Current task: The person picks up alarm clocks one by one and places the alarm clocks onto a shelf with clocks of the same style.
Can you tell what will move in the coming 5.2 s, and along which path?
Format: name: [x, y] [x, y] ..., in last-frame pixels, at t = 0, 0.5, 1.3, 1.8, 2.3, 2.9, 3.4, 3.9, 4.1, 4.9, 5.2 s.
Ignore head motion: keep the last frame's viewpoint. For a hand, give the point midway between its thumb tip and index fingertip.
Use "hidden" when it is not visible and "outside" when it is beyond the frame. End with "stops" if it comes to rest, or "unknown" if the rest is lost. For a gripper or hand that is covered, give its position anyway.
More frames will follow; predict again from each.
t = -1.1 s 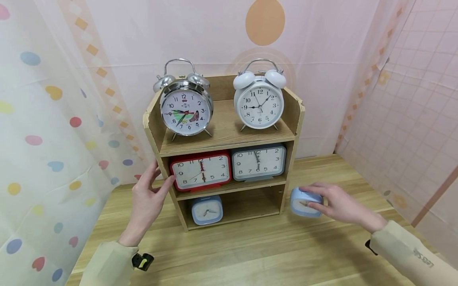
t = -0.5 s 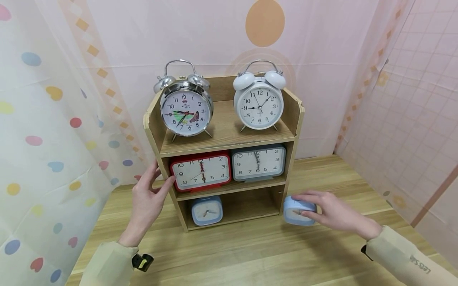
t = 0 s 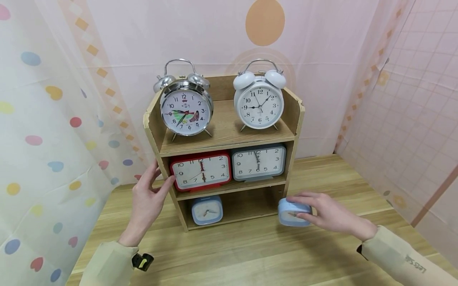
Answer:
small light blue square alarm clock: [294, 212] [289, 215] [277, 217] [266, 213] [258, 208] [257, 205] stops
right hand: [281, 206] [275, 209] [263, 211] [253, 208] [244, 202] [243, 198] [244, 197] stops

